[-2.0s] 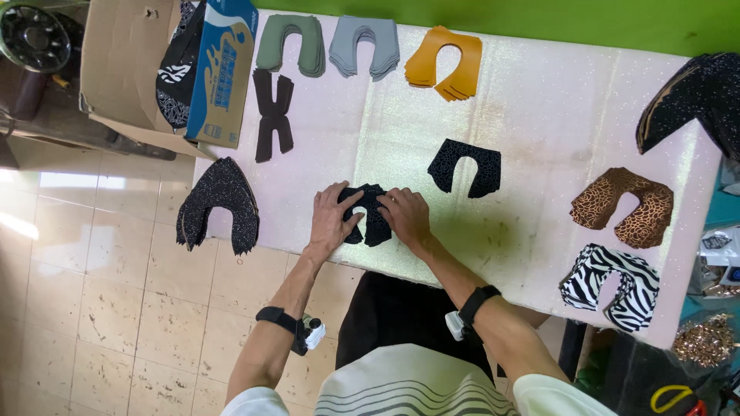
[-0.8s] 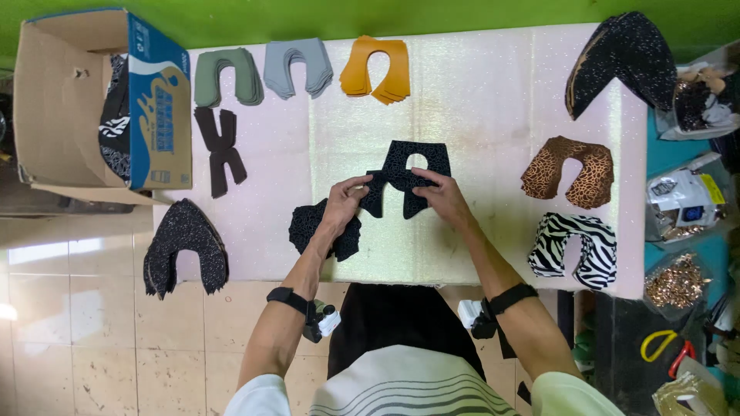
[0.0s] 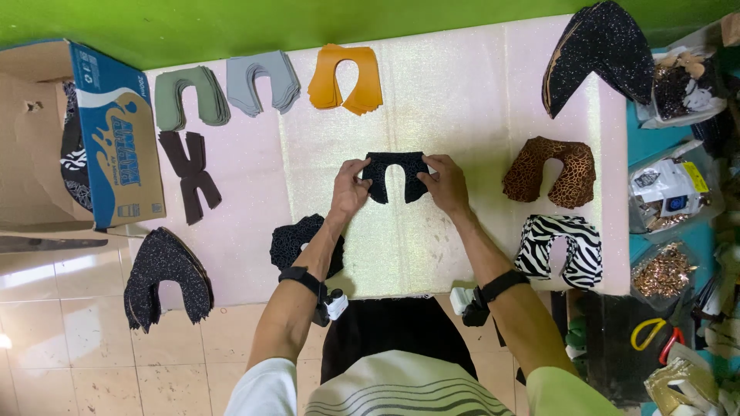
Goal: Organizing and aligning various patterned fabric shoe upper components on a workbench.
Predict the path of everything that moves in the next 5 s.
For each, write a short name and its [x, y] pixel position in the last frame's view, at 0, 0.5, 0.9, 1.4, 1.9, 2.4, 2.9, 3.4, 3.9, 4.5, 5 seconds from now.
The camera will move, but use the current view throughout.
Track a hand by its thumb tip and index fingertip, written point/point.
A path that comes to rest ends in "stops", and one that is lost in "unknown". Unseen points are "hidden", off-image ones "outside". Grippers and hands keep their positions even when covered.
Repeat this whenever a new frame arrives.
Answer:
black patterned U-shaped shoe upper: [395, 159] [396, 159] [395, 154] [399, 144] [399, 144] [399, 144] [399, 144] [399, 144] hidden hidden hidden
black patterned U-shaped shoe upper: hidden hidden [302, 233] [294, 233] [292, 237] [353, 189] [389, 164] [401, 167] [398, 157] [397, 158] [401, 150]
left hand: [370, 184]/[370, 161] [372, 186]/[369, 163] [335, 193]/[332, 176] [286, 250]/[280, 227] [284, 258]/[281, 229] [326, 205]/[322, 182] [362, 186]/[365, 170] [381, 201]/[378, 171] [383, 187]/[378, 157] [397, 184]/[391, 154] [355, 184]/[346, 162]
right hand: [418, 176]/[423, 157] [418, 176]/[426, 161] [408, 182]/[403, 161] [309, 247]/[306, 227] [310, 244]/[310, 239] [369, 193]/[364, 187] [414, 191]/[407, 162] [422, 198]/[420, 165] [419, 186]/[419, 153] [402, 182]/[408, 154] [372, 206]/[375, 177]

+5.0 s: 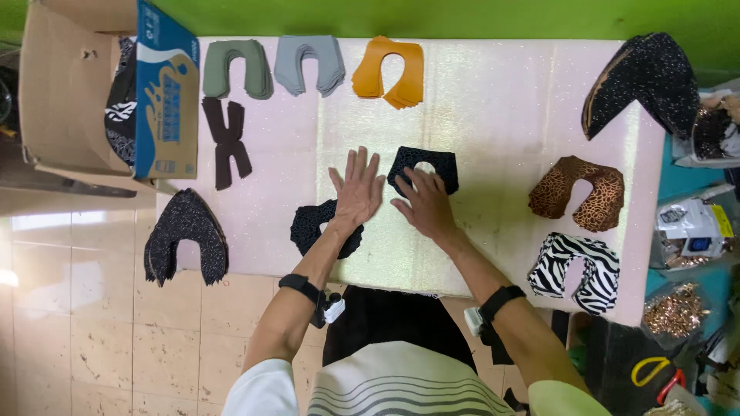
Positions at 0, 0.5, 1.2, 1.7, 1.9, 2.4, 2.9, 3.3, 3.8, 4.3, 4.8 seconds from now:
black patterned U-shaped shoe upper: [323, 215] [309, 215] [368, 199] [426, 178] [430, 168] [429, 162] stops
black patterned U-shaped shoe upper: hidden hidden hidden hidden hidden hidden [326, 218] [326, 218] [327, 215] [334, 212] [408, 183]
left hand: [381, 177]/[374, 154] [293, 231]/[295, 209] [346, 212]/[353, 187] [398, 202]/[407, 174] [405, 195]/[409, 168] [405, 186]/[406, 158] [407, 187]/[407, 160] [382, 176]/[382, 161] [320, 217]/[327, 205] [327, 227]/[329, 215] [380, 196]/[388, 179]
right hand: [394, 201]/[401, 173] [325, 232]/[323, 209] [384, 202]/[386, 191] [442, 205]/[446, 185] [444, 198]/[453, 177] [445, 187]/[454, 164] [425, 192]/[435, 165] [406, 193]/[413, 169] [335, 235]/[336, 214] [340, 221]/[343, 215] [430, 189]/[435, 178]

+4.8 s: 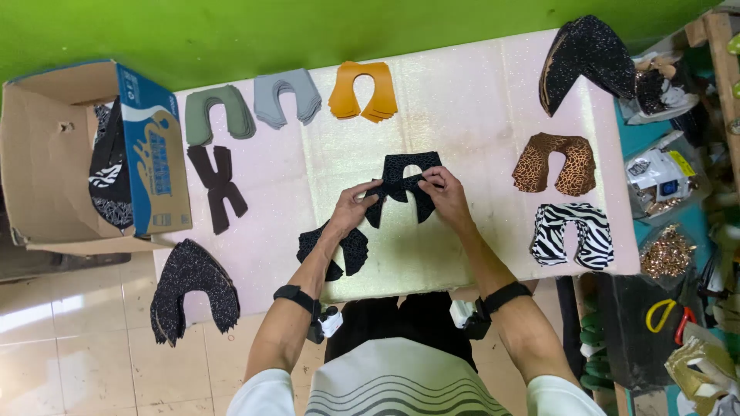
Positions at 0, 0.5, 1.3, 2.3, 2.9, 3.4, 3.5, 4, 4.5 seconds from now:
black patterned U-shaped shoe upper: [399, 185] [413, 167] [412, 164] [412, 159] [412, 159] [412, 159] hidden hidden hidden
black patterned U-shaped shoe upper: hidden hidden [332, 230] [324, 232] [361, 212] [413, 172] [417, 167] [415, 163] [412, 163]
left hand: [378, 198]/[382, 181] [394, 184]/[393, 168] [384, 176]/[384, 156] [314, 241]/[312, 229] [346, 217]/[344, 211] [392, 180]/[385, 162] [397, 172]/[392, 161] [396, 161]/[398, 158] [397, 168]/[388, 157]
right hand: [422, 183]/[424, 173] [434, 178]/[435, 159] [430, 170]/[435, 151] [335, 243]/[328, 215] [376, 210]/[377, 204] [434, 173]/[438, 167] [439, 168]/[444, 164] [439, 164]/[443, 163] [420, 175]/[437, 146]

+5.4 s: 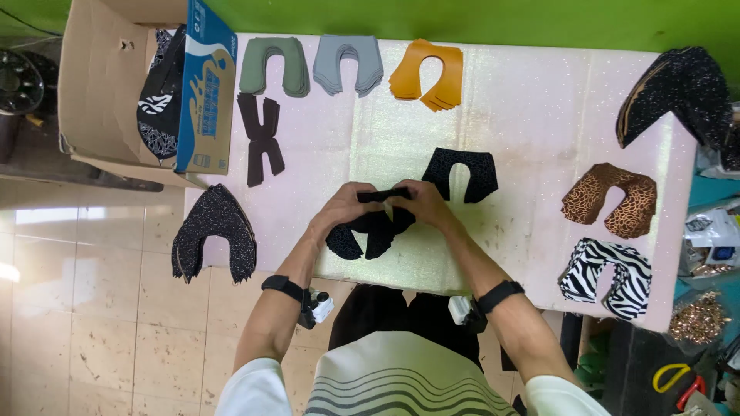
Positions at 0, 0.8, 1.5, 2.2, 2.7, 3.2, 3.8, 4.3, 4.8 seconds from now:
black patterned U-shaped shoe upper: [383, 196] [476, 147] [464, 176] [459, 164] stops
black patterned U-shaped shoe upper: hidden hidden hidden hidden [362, 214] [356, 218] [412, 241] [445, 240] [497, 215]
left hand: [380, 209]/[378, 205] [442, 172]/[453, 143] [439, 201]/[445, 175] [437, 184]/[439, 159] [347, 215]/[352, 195] [341, 227]/[341, 219] [399, 238]/[404, 230] [433, 257]/[430, 226] [420, 263]/[420, 238]
right hand: [389, 204]/[393, 197] [502, 179]/[506, 154] [486, 208]/[494, 178] [468, 191]/[493, 162] [388, 224]/[387, 205] [369, 238]/[373, 231] [439, 251]/[436, 242] [470, 251]/[473, 246] [473, 261]/[476, 248]

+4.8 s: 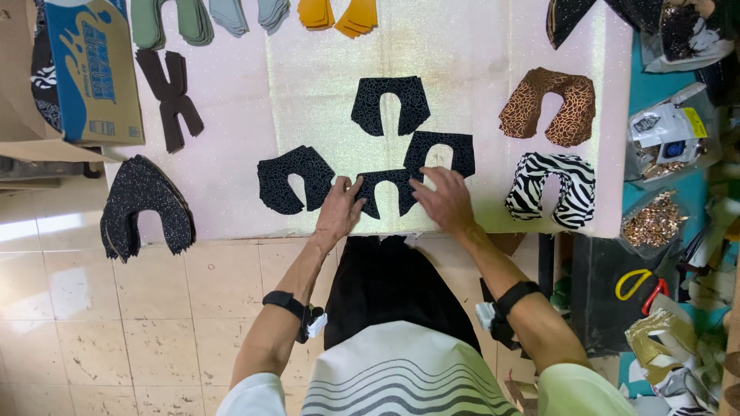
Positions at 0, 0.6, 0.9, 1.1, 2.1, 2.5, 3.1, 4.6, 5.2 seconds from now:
black patterned U-shaped shoe upper: [386, 177] [385, 187] [385, 186] [383, 187] [382, 185] [380, 189] [384, 186] [384, 183] [392, 130]
left hand: [364, 203]/[359, 176] [397, 216]/[396, 189] [395, 215]/[395, 189] [395, 216]/[395, 189] [346, 210]/[366, 190] [354, 206]/[354, 191] [388, 213]/[393, 191] [366, 198]/[362, 174] [362, 141]/[364, 138]
right hand: [418, 191]/[419, 177] [412, 202]/[417, 192] [406, 207]/[408, 188] [406, 204]/[409, 190] [378, 227]/[376, 197] [400, 216]/[401, 205] [403, 188]/[418, 191] [397, 195]/[409, 189] [416, 140]/[416, 130]

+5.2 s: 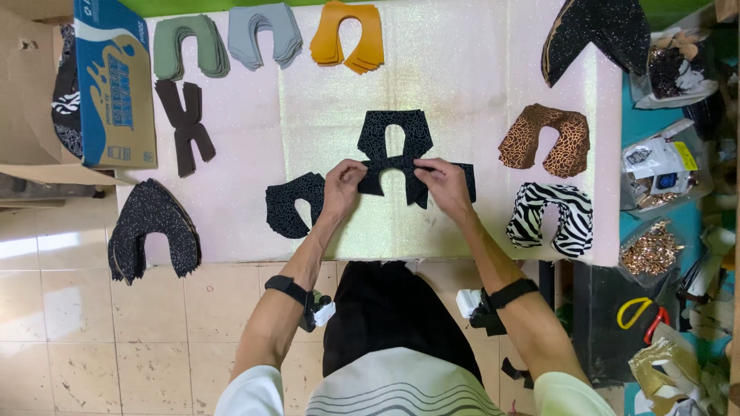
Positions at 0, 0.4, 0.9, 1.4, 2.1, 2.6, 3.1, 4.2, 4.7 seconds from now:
black patterned U-shaped shoe upper: [461, 172] [461, 172] [461, 172] [461, 172] [435, 174] [402, 190] [402, 190] [397, 113] [383, 115]
black patterned U-shaped shoe upper: [393, 164] [398, 120] [397, 119] [394, 119] [395, 120] [395, 120] [395, 120] hidden hidden
left hand: [364, 174]/[365, 171] [376, 146]/[374, 121] [378, 137]/[367, 116] [389, 133]/[383, 113] [416, 188]/[426, 167] [373, 229]/[377, 207] [384, 216]/[367, 198] [380, 135]/[377, 112] [309, 170]/[297, 146]
right hand: [416, 174]/[415, 164] [419, 140]/[421, 122] [414, 136]/[427, 118] [398, 128]/[399, 101] [442, 151]/[445, 140] [438, 213]/[437, 194] [441, 203]/[446, 196] [422, 126]/[423, 114] [370, 162]/[373, 157]

